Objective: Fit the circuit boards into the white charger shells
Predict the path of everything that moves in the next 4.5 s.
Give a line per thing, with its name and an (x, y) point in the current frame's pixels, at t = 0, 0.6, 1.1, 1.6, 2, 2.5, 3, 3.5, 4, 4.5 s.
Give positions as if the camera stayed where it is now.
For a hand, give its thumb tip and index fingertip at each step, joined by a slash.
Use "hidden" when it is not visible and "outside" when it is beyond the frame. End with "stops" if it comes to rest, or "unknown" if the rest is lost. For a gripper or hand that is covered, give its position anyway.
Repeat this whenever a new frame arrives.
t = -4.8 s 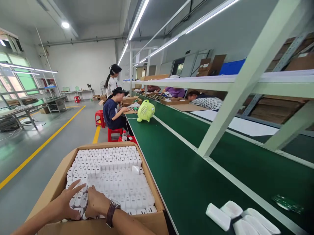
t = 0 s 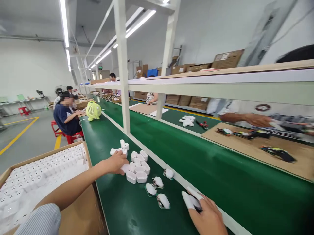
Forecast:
bunch of white charger shells: (121, 149) (121, 149) (121, 149) (121, 149) (121, 149) (121, 149) (124, 144) (125, 146) (129, 139) (123, 145)
white charger shell: hidden hidden (116, 164) (116, 158) (109, 157) (117, 162) stops
left hand: (122, 175)/(127, 166) (129, 171)/(131, 161) (116, 167)/(117, 156) (114, 160)/(119, 153) (107, 158)/(111, 156) (119, 154)/(122, 145) (124, 152)/(126, 149) (124, 148)/(128, 140) (128, 141)/(129, 131) (118, 147)/(117, 137)

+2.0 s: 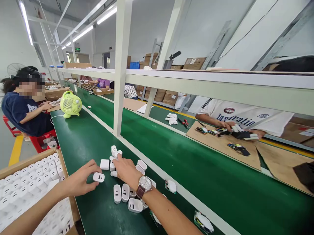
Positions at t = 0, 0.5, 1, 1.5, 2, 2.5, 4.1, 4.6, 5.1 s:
circuit board with white cap: (204, 222) (204, 222) (204, 222) (204, 222) (204, 222) (204, 222) (209, 226) outside outside
bunch of white charger shells: (115, 157) (115, 157) (116, 154) (117, 154) (124, 148) (113, 151) hidden hidden hidden
white charger shell: (99, 177) (110, 182) (110, 182) (110, 182) (110, 182) (110, 182) hidden hidden hidden
left hand: (96, 181)/(101, 177) (115, 175)/(117, 159) (119, 169)/(122, 163) (118, 160)/(121, 148) (126, 155)/(126, 139) (110, 160)/(106, 145) (153, 215)/(161, 200) unknown
right hand: (120, 172)/(115, 166) (128, 165)/(122, 162) (135, 156)/(132, 149) (130, 157)/(128, 153) (121, 144)/(121, 137) (112, 152)/(112, 147) outside/(208, 226) unknown

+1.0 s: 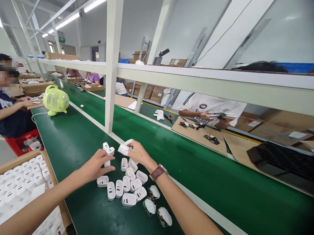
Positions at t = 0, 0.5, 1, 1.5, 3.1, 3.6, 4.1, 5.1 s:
circuit board with white cap: (188, 205) (188, 205) (188, 205) (188, 205) (192, 208) (205, 229) outside outside
bunch of white charger shells: (108, 151) (109, 151) (117, 145) (104, 149) hidden hidden hidden hidden
left hand: (112, 166)/(114, 160) (110, 157)/(113, 145) (119, 152)/(119, 136) (102, 157)/(98, 143) (146, 207)/(153, 192) unknown
right hand: (127, 152)/(124, 145) (123, 153)/(121, 150) (114, 141)/(113, 134) (104, 150)/(104, 144) (196, 217)/(192, 208) unknown

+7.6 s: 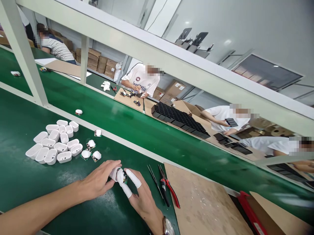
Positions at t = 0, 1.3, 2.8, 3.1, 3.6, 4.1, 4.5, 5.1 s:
white charger shell: (115, 174) (115, 177) (106, 124) (116, 126) stops
white charger shell: (74, 126) (74, 126) (74, 126) (74, 126) (74, 125) (82, 137) (95, 172) (107, 169)
circuit board with white cap: (98, 133) (98, 133) (98, 133) (92, 135) (109, 142) (120, 153) (123, 158) (122, 157)
left hand: (111, 178)/(121, 162) (112, 182)/(120, 169) (70, 151)/(78, 140) (68, 165)/(80, 145) (77, 125)/(73, 125) (84, 134)/(79, 139) (100, 172)/(98, 176) (108, 178)/(112, 166)
right hand: (126, 183)/(125, 170) (122, 180)/(120, 170) (104, 127)/(100, 122) (89, 138)/(87, 134) (109, 146)/(107, 144) (80, 165)/(82, 151) (119, 160)/(119, 155) (123, 170)/(125, 153)

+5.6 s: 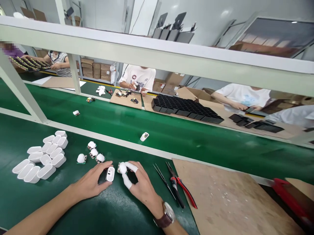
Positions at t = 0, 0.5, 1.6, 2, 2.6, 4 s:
white charger shell: (110, 174) (109, 177) (111, 177) (112, 180) (113, 182) (115, 177)
circuit board with white cap: (122, 168) (116, 178) (118, 179) (117, 181) (114, 182) (116, 177)
left hand: (108, 181)/(112, 161) (108, 180)/(112, 162) (111, 184)/(115, 168) (113, 188)/(116, 169) (108, 187)/(115, 166) (111, 182)/(117, 182)
right hand: (126, 172)/(123, 163) (123, 184)/(117, 169) (127, 187)/(121, 179) (122, 187)/(120, 185) (116, 187)/(110, 179) (121, 189)/(118, 174)

